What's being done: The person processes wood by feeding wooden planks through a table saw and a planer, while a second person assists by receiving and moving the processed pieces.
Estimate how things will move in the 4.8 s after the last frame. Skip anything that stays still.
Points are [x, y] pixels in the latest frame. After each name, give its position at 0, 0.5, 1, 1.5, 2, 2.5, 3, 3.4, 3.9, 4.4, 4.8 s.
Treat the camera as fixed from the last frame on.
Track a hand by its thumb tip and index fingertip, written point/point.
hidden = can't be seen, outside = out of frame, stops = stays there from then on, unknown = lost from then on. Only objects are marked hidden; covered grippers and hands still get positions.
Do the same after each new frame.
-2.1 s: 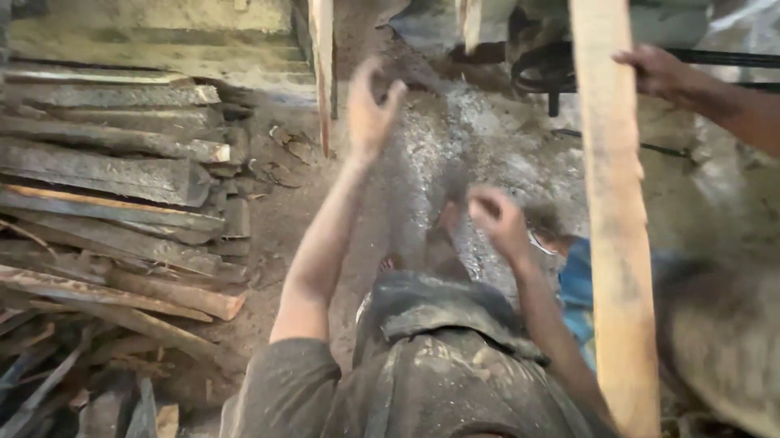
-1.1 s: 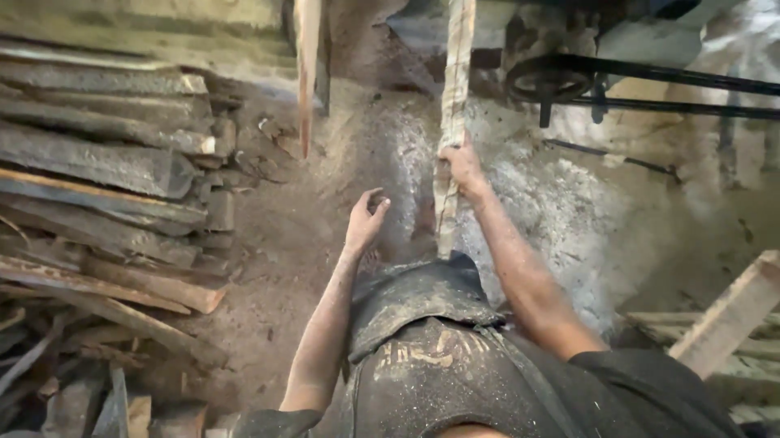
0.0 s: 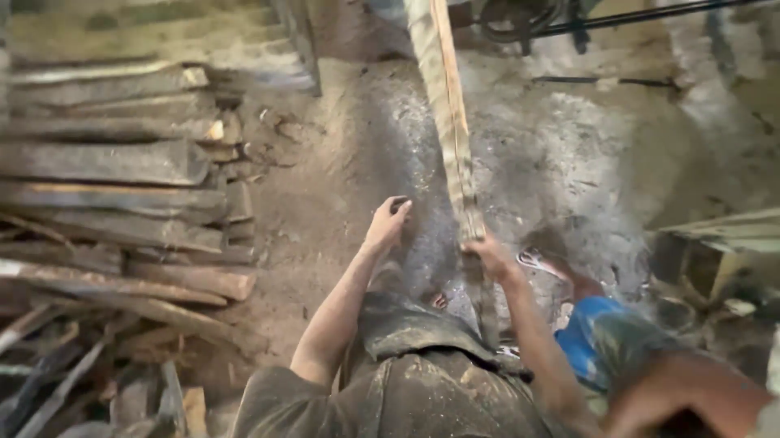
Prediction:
long narrow bark-edged wood strip: [456, 164] [465, 139] [476, 141] [535, 172] [639, 144] hidden hidden hidden hidden hidden hidden
left hand: [408, 205]/[406, 201] [444, 108]/[475, 114] [489, 151]/[489, 154] [549, 201]/[545, 195] [485, 205]/[487, 197] [373, 80]/[373, 81] outside outside outside outside outside
right hand: [469, 246]/[462, 237] [546, 248]/[522, 257] [550, 222]/[512, 232] [544, 282]/[526, 290] [511, 240]/[503, 244] [498, 110]/[508, 104] outside outside outside outside outside

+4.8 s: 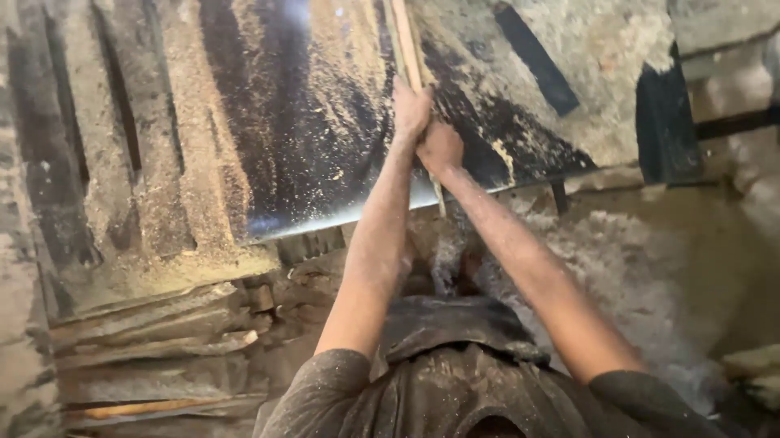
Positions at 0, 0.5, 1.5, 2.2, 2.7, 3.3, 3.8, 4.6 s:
long thin slab with green bark: [411, 73] [414, 83] [418, 117] [424, 129] [423, 123] [430, 143] [435, 162] [438, 206]
left hand: [429, 85]/[394, 73] [427, 104]/[397, 87] [430, 132]/[402, 116] [438, 154]/[416, 138] [448, 161]/[421, 140] [456, 173]/[420, 157] [459, 192]/[416, 183] [460, 230]/[419, 206]
right hand: [419, 137]/[424, 124] [421, 155]/[425, 135] [428, 182]/[430, 165] [434, 202]/[435, 184] [435, 207]/[434, 190] [446, 214]/[441, 195] [444, 224]/[447, 203] [439, 270]/[442, 244]

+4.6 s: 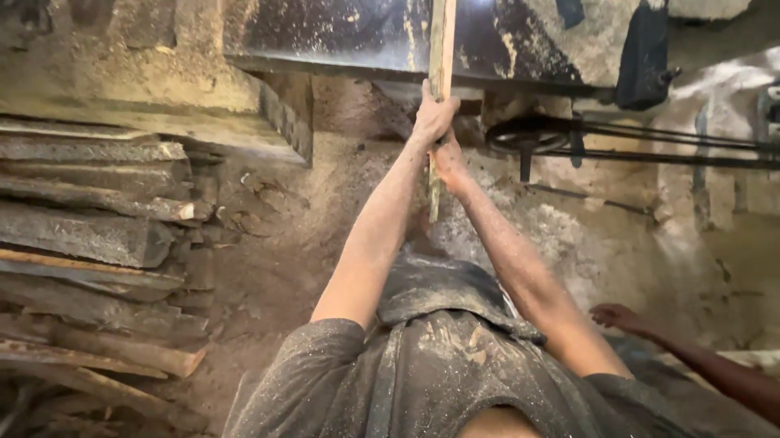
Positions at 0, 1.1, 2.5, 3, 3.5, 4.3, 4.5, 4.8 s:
long thin slab with green bark: [440, 79] [418, 283] outside [497, 427] [481, 244] stops
left hand: [455, 101]/[420, 81] [433, 320]/[399, 277] outside outside [280, 364]/[270, 350] [271, 352]/[273, 347] [249, 330]/[254, 331] [232, 308]/[233, 304]
right hand: [425, 135]/[432, 119] [407, 348]/[406, 338] outside outside [396, 397]/[397, 383] [364, 287]/[358, 273] [349, 292]/[345, 277] [338, 291]/[337, 276]

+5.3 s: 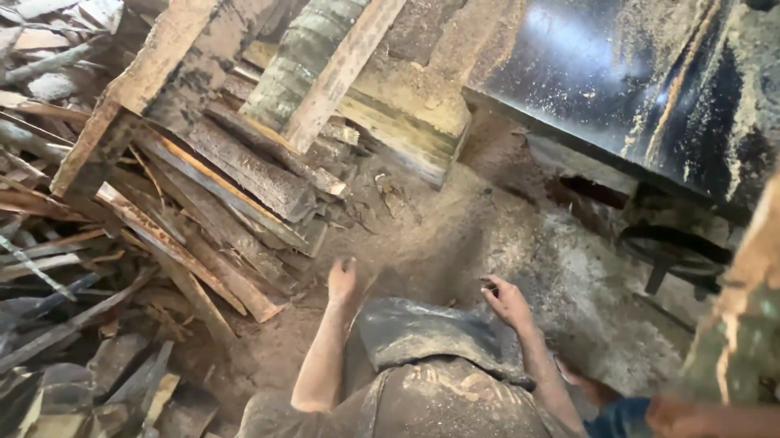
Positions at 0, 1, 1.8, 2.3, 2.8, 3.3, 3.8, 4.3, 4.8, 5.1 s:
thick half-round timber with bark: [319, 67] [344, 33] [326, 54] [351, 55] [380, 42] [509, 96] [521, 123] [545, 107] [572, 48] [598, 3]
left hand: [353, 256]/[351, 255] [288, 72]/[261, 94] [342, 113]/[311, 106] [267, 92]/[270, 110] [303, 106]/[284, 116] [391, 133]/[364, 105] [454, 184]/[440, 161] [459, 238]/[406, 215] [452, 180]/[417, 159] [518, 102]/[472, 90]
right hand: [483, 290]/[482, 278] [494, 292]/[493, 284] [532, 270]/[528, 263] [505, 277]/[507, 272] [495, 302]/[492, 301] [525, 265]/[523, 256] [514, 295]/[515, 290] [541, 306]/[540, 297] [582, 252]/[582, 244] [623, 216]/[624, 216]

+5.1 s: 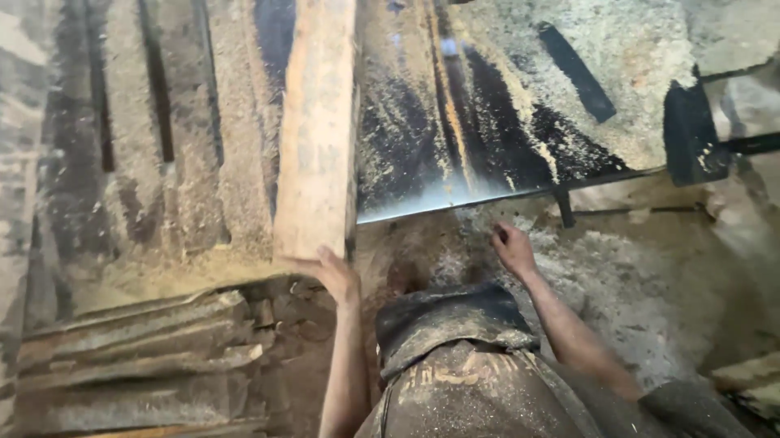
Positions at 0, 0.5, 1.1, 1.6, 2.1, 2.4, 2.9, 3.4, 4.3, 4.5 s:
thick half-round timber with bark: [319, 131] outside stops
flat black scraper strip: [576, 72] [576, 72] [549, 97] [454, 51] [325, 81] [337, 192] [565, 65] [565, 67] [587, 58] [587, 58]
left hand: [324, 246]/[280, 256] [430, 170]/[394, 153] [358, 209]/[335, 192] [340, 183]/[324, 174] [339, 181]/[322, 171] [321, 228]/[290, 224] [401, 278]/[401, 283] [456, 279]/[452, 268] [404, 149]/[384, 130] [386, 98]/[373, 92]
right hand: [493, 236]/[495, 232] [557, 196]/[558, 187] [551, 118]/[565, 107] [453, 70]/[453, 52] [365, 99]/[355, 93] [383, 191]/[370, 186] [585, 97]/[592, 85] [595, 93]/[608, 83] [528, 138]/[534, 119] [501, 98]/[497, 92]

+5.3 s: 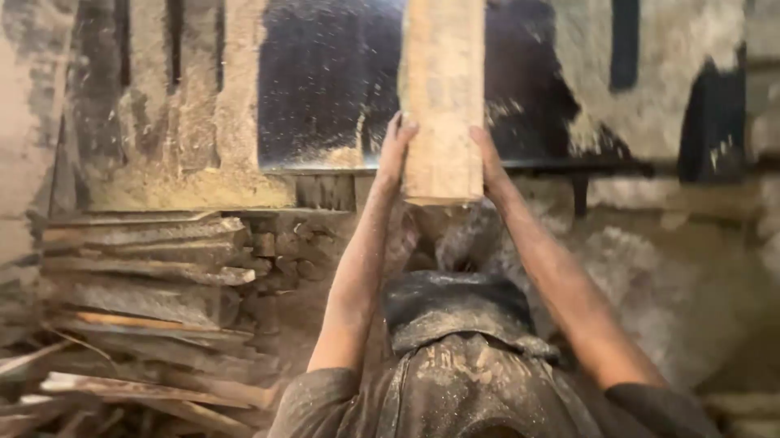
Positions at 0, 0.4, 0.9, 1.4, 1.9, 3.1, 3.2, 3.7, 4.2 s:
thick half-round timber with bark: [442, 100] [449, 172] [452, 251] [449, 335] [453, 408] outside outside outside outside
left hand: [414, 126]/[403, 112] [410, 191]/[410, 170] [411, 259]/[428, 242] [414, 325]/[431, 301] [409, 388]/[429, 360] outside outside outside outside
right hand: [475, 130]/[448, 127] [471, 190]/[467, 169] [479, 264]/[468, 238] [482, 328]/[468, 300] [478, 399]/[472, 361] outside outside outside outside

